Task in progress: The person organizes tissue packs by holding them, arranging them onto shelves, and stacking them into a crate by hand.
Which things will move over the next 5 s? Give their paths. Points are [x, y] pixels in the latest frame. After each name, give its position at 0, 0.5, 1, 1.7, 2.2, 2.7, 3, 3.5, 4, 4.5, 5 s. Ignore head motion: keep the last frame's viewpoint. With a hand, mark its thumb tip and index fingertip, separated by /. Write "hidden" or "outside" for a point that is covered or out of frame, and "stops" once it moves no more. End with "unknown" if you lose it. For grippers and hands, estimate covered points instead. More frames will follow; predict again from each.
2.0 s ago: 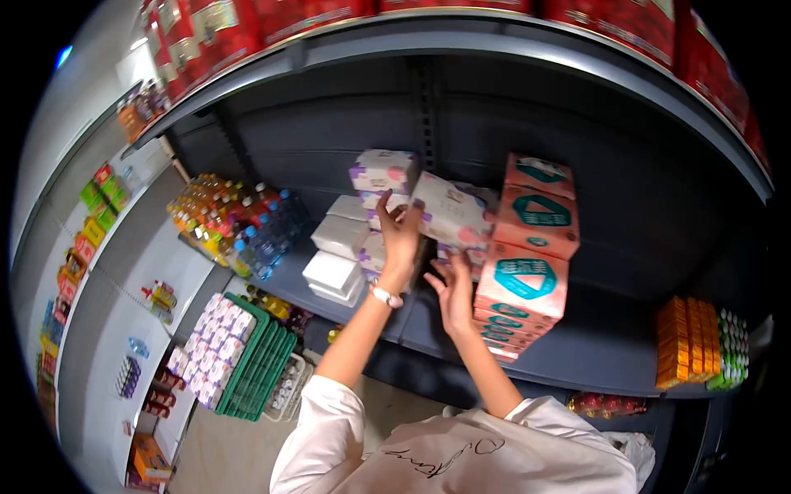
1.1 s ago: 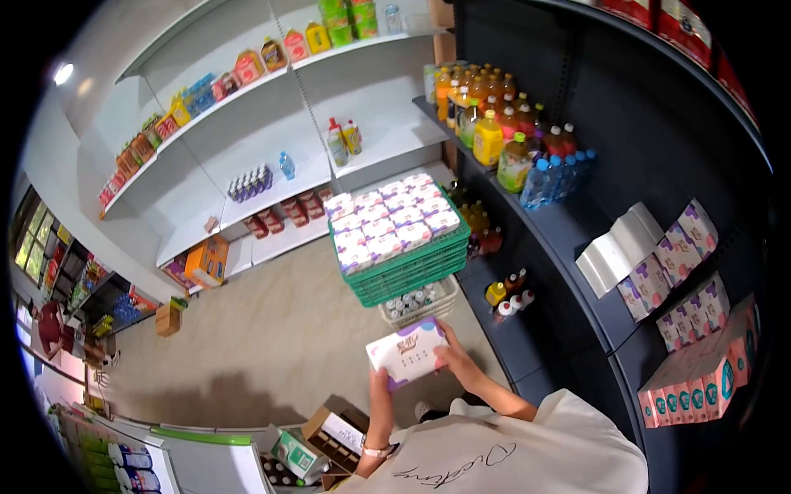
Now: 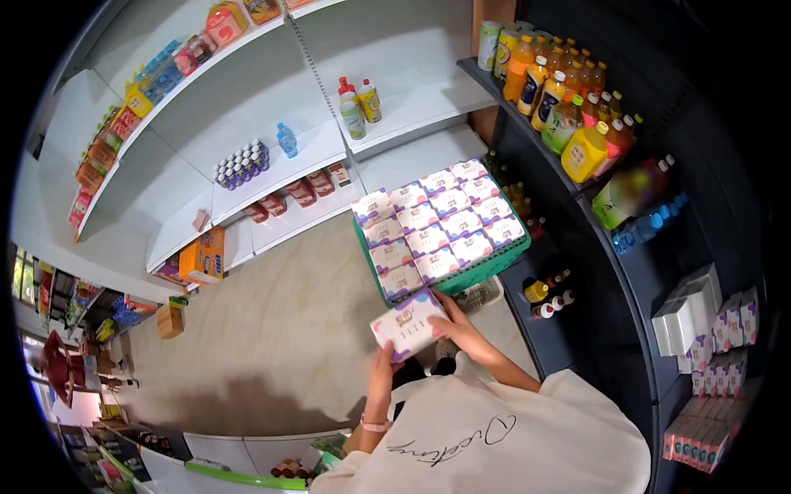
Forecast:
white and purple tissue pack: [409, 325] [378, 244] [382, 227] stops
white and purple tissue pack: [705, 351] [705, 351] [705, 351] [705, 351] [705, 351] [705, 351] [705, 351] [707, 351] [705, 347] [689, 389] [525, 468]
left hand: [387, 343]/[397, 341] [357, 243]/[366, 249] [365, 226]/[369, 231] [374, 241]/[369, 237] [523, 450]/[530, 449] [602, 454]/[603, 454] [686, 415]/[690, 412] [702, 376]/[706, 356] [697, 372]/[699, 351] [682, 422]/[680, 403] outside/[507, 480]
right hand: [431, 320]/[438, 292] [387, 232]/[401, 232] [390, 220]/[401, 218] [443, 285]/[453, 278] [524, 462]/[529, 459] [579, 454]/[581, 448] [659, 427]/[661, 421] [707, 380]/[702, 373] [716, 366]/[710, 367] [693, 413]/[690, 407] [557, 475]/[546, 457]

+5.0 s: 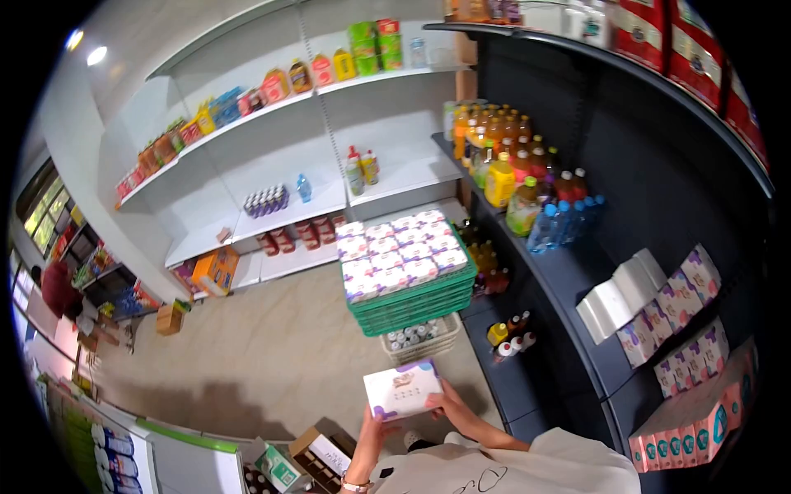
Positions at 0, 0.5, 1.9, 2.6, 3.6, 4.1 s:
white and purple tissue pack: [403, 390] [333, 393] [358, 266] [354, 252] hidden hidden
left hand: [379, 409]/[383, 398] [315, 406]/[324, 403] [343, 255]/[346, 259] [343, 264]/[344, 262] [470, 402]/[480, 406] [567, 400]/[572, 403]
right hand: [431, 396]/[425, 383] [342, 383]/[350, 379] [360, 255]/[370, 258] [358, 242]/[367, 238] [440, 442]/[448, 439] [542, 435]/[545, 431]

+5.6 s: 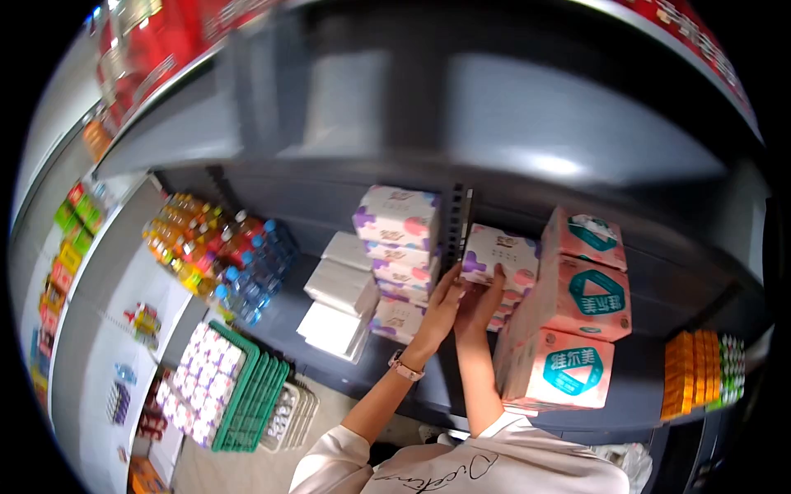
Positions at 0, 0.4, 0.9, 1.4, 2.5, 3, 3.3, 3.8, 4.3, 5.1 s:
white and purple tissue pack: [499, 258] [383, 368] [235, 483] [213, 487] [192, 427] stops
white and purple tissue pack: [489, 283] [489, 283] [489, 283] [489, 283] [489, 283] [489, 283] [489, 283] [489, 283] [489, 283] [452, 325]
left hand: [460, 282]/[457, 264] [352, 402]/[331, 372] outside outside [185, 433]/[188, 433] [194, 449]/[197, 454] [259, 482]/[259, 483] [265, 475]/[256, 455] [394, 443]/[386, 415] [417, 360]/[398, 333]
right hand: [500, 267]/[488, 257] [388, 397]/[397, 362] [235, 473]/[230, 457] [210, 477]/[208, 465] [195, 426]/[196, 414] [202, 433]/[205, 418] [271, 463]/[278, 453] outside/[278, 486] [463, 385]/[455, 367] [464, 344]/[458, 328]

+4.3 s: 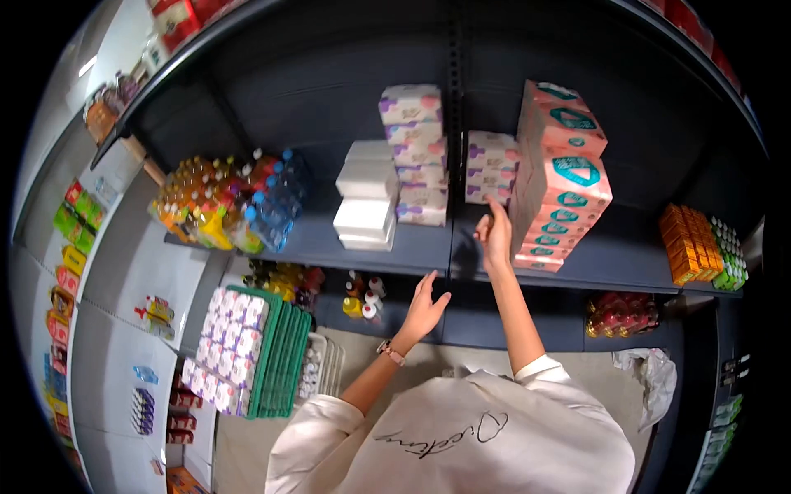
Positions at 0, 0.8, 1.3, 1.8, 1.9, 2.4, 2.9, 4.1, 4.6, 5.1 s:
white and purple tissue pack: [492, 151] [471, 177] [334, 397] [241, 465] [251, 479] [226, 468] [176, 396] [196, 346] stops
left hand: [447, 295]/[433, 271] [454, 188]/[430, 182] [328, 414]/[313, 412] [242, 485]/[234, 481] outside/[240, 493] [225, 483]/[222, 485] [168, 410]/[168, 407] [185, 350]/[190, 346] [182, 346]/[185, 343] [215, 388]/[219, 381]
right hand: [496, 203]/[484, 198] [486, 181]/[476, 176] [339, 381]/[338, 366] [235, 454]/[233, 442] [245, 469]/[244, 456] [212, 451]/[218, 436] [173, 398]/[184, 393] [194, 354]/[199, 351] [190, 347]/[194, 344] [237, 409]/[238, 401]

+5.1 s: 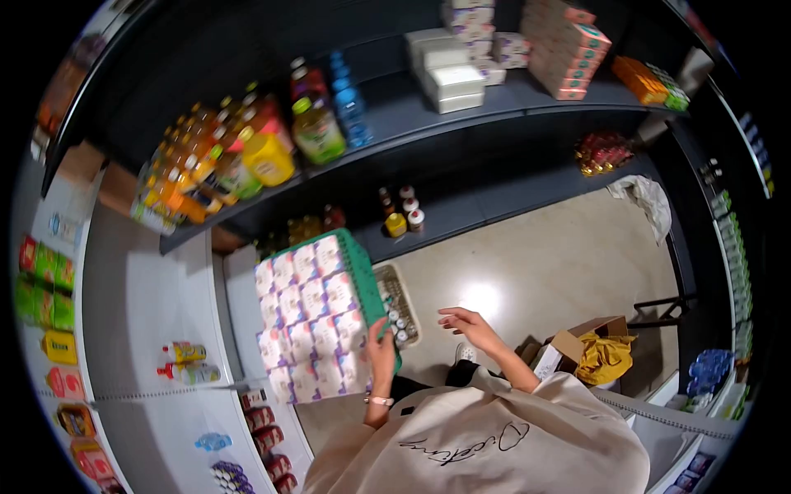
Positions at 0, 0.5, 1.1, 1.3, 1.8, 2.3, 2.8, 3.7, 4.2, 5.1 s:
white and purple tissue pack: [512, 44] [512, 44] [512, 44] [512, 44] [512, 44] [511, 40] [512, 43] [424, 263] [306, 310] [274, 350]
left hand: [389, 332]/[385, 321] [529, 268]/[528, 257] [529, 149]/[526, 140] [532, 115]/[528, 108] [528, 59]/[518, 57] [513, 49]/[502, 46] [539, 53]/[518, 47] [450, 269]/[434, 286] [334, 326]/[327, 328] [292, 396]/[289, 397]
right hand: [451, 319]/[440, 312] [586, 262]/[576, 253] [566, 136]/[555, 134] [552, 100]/[543, 99] [527, 49]/[519, 51] [525, 36]/[517, 39] [528, 40]/[514, 46] [436, 247]/[419, 244] [312, 297]/[311, 290] [282, 336]/[276, 320]

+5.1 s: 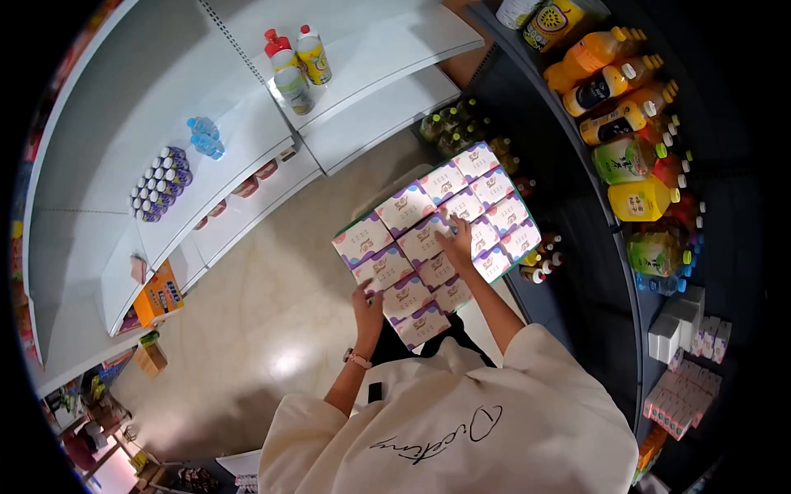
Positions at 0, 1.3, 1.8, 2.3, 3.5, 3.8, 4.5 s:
white and purple tissue pack: [675, 360] [675, 360] [675, 360] [675, 360] [679, 361] [674, 373] [598, 412]
left hand: [381, 293]/[371, 280] [503, 338]/[503, 317] [589, 440]/[600, 428] [620, 420]/[626, 410] [682, 361]/[678, 358] [674, 388]/[677, 374] [595, 430]/[590, 423]
right hand: [438, 233]/[453, 216] [527, 380]/[529, 374] [561, 450]/[563, 445] [613, 435]/[614, 430] [665, 383]/[663, 374] [665, 390]/[665, 379] [616, 408]/[613, 393]

